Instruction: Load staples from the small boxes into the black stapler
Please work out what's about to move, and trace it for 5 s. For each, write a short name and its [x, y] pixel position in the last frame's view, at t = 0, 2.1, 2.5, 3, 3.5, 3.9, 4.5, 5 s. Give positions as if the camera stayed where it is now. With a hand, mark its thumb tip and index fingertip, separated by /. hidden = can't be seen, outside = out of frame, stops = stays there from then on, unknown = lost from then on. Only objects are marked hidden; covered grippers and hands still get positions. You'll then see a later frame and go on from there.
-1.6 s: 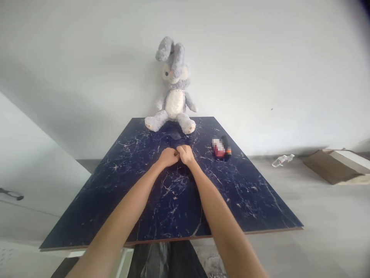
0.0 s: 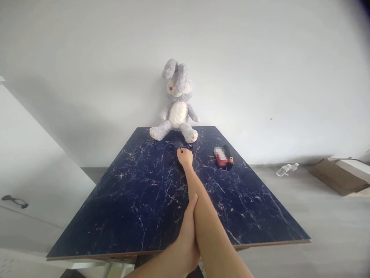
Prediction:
black stapler with orange tip: [228, 156] [228, 156] [228, 156] [227, 153] [211, 153] [171, 158] [143, 162] [147, 161]
small white box: [219, 151] [219, 151] [219, 151] [219, 151] [203, 152] [163, 156] [137, 157] [139, 158]
right hand: [181, 150]/[179, 156] [161, 173]/[154, 179] [157, 203]/[150, 211] [230, 153]/[234, 151] [211, 152]/[211, 153] [169, 155]/[170, 155] [147, 150]/[146, 154] [152, 150]/[148, 154]

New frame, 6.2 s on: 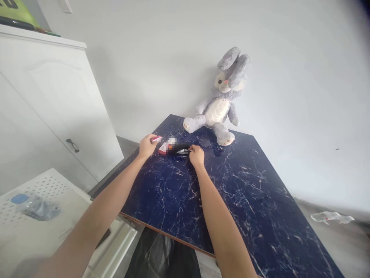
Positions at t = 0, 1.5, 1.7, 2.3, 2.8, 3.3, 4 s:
black stapler with orange tip: [179, 150] [186, 148] [189, 149] [196, 150] stops
red and white staple box: hidden hidden hidden [165, 151] [173, 141] [181, 146] [182, 150]
left hand: [157, 141]/[158, 137] [168, 151]/[164, 149] [167, 152]/[164, 149] [162, 156]/[163, 150] [173, 147]/[172, 138] [175, 148]/[179, 141] [176, 151]/[178, 146]
right hand: [195, 151]/[189, 150] [196, 149]/[195, 147] [200, 146]/[199, 145] [204, 143]/[202, 148] [206, 147]/[206, 146] [197, 151]/[198, 149] [198, 148]/[197, 148]

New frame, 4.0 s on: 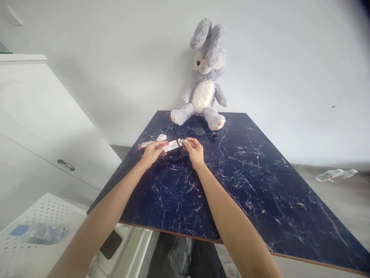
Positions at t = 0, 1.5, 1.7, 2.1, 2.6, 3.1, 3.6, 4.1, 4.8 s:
black stapler with orange tip: [176, 151] [176, 151] [176, 151] [171, 144] stops
red and white staple box: [171, 146] [172, 151] [170, 150] [172, 150] [172, 150] [172, 150] [163, 159] [167, 160] [161, 156]
red and white staple box: [149, 144] [149, 144] [149, 144] hidden hidden hidden [148, 144] [156, 150] [155, 151]
left hand: [165, 148]/[167, 143] [172, 153]/[171, 141] [171, 152]/[170, 141] [164, 147]/[164, 138] [168, 151]/[167, 141] [159, 144]/[159, 137] [144, 141]/[144, 135] [161, 149]/[160, 146] [149, 143]/[152, 142]
right hand: [185, 140]/[186, 140] [181, 145]/[180, 142] [193, 144]/[193, 140] [184, 150]/[192, 136] [185, 150]/[193, 137] [183, 144]/[185, 139] [159, 165]/[159, 153] [163, 162]/[164, 154] [160, 163]/[157, 163]

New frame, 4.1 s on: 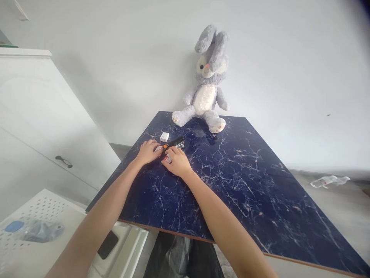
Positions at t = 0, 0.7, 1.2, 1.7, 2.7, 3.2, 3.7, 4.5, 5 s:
black stapler with orange tip: [175, 144] [175, 144] [176, 142] [174, 142] [174, 142] [177, 144] [198, 155] [200, 152] [197, 152]
red and white staple box: [168, 159] [163, 155] [166, 153] [169, 151] stops
red and white staple box: [158, 149] [157, 150] [168, 162] [183, 179] stops
small white box: [165, 137] [165, 137] [165, 137] [165, 137] [165, 137] [170, 138] [187, 162] [179, 164] [179, 164]
left hand: [162, 149]/[161, 146] [151, 142]/[153, 142] [166, 146]/[168, 145] [200, 147]/[201, 148] [157, 138]/[160, 135] [175, 132]/[177, 133] [196, 151]/[195, 151] [186, 142]/[189, 146] [190, 152]/[193, 146]
right hand: [164, 161]/[165, 153] [161, 162]/[158, 162] [196, 147]/[196, 149] [212, 149]/[211, 149] [212, 149]/[210, 148] [212, 148]/[210, 148] [215, 152]/[205, 144] [202, 156]/[208, 154] [201, 162]/[202, 152]

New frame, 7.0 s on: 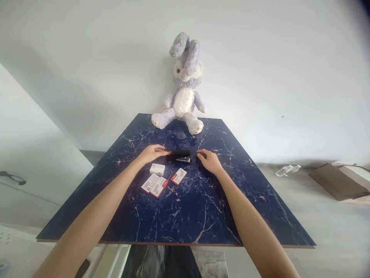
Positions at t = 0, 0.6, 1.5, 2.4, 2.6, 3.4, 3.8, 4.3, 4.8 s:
red and white staple box: [179, 176] [179, 176] [179, 176] [181, 158] [182, 157] [174, 156] [172, 157] [174, 154] [175, 151]
left hand: [167, 152]/[166, 149] [168, 153]/[167, 152] [167, 153]/[169, 153] [176, 163]/[178, 154] [179, 165]/[181, 160] [171, 158]/[172, 149] [170, 157]/[169, 149] [171, 157]/[168, 153] [174, 158]/[165, 148]
right hand: [199, 154]/[196, 153] [196, 161]/[193, 155] [187, 177]/[184, 170] [181, 164]/[184, 159] [182, 163]/[184, 155] [176, 169]/[178, 162] [174, 174]/[178, 171] [187, 155]/[189, 159] [187, 155]/[189, 158]

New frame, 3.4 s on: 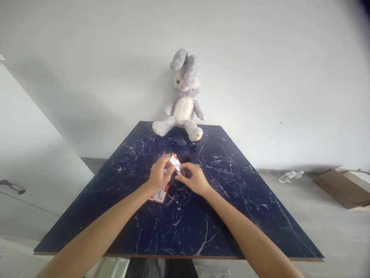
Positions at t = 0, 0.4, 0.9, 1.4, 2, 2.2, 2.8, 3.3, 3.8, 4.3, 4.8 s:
red and white staple box: [175, 163] [172, 164] [174, 162] [176, 159] [175, 162] [172, 161] [181, 182] stops
silver strip of staples: hidden hidden hidden [189, 162] [187, 166] [188, 164] [204, 161] [203, 162] [200, 162] stops
left hand: [172, 165]/[173, 157] [171, 165]/[170, 156] [172, 165]/[169, 160] [175, 166]/[166, 156] [177, 166]/[172, 159] [177, 165]/[173, 159] [166, 155]/[168, 160] [170, 159]/[171, 160] [171, 163]/[173, 159] stops
right hand: [177, 177]/[179, 169] [175, 181]/[179, 178] [188, 163]/[189, 166] [187, 163]/[190, 166] [185, 168]/[189, 170] [188, 163]/[189, 167] [206, 161]/[204, 161] [206, 166]/[204, 165] [202, 161]/[200, 162] [199, 162]/[200, 161] [202, 164]/[202, 165]

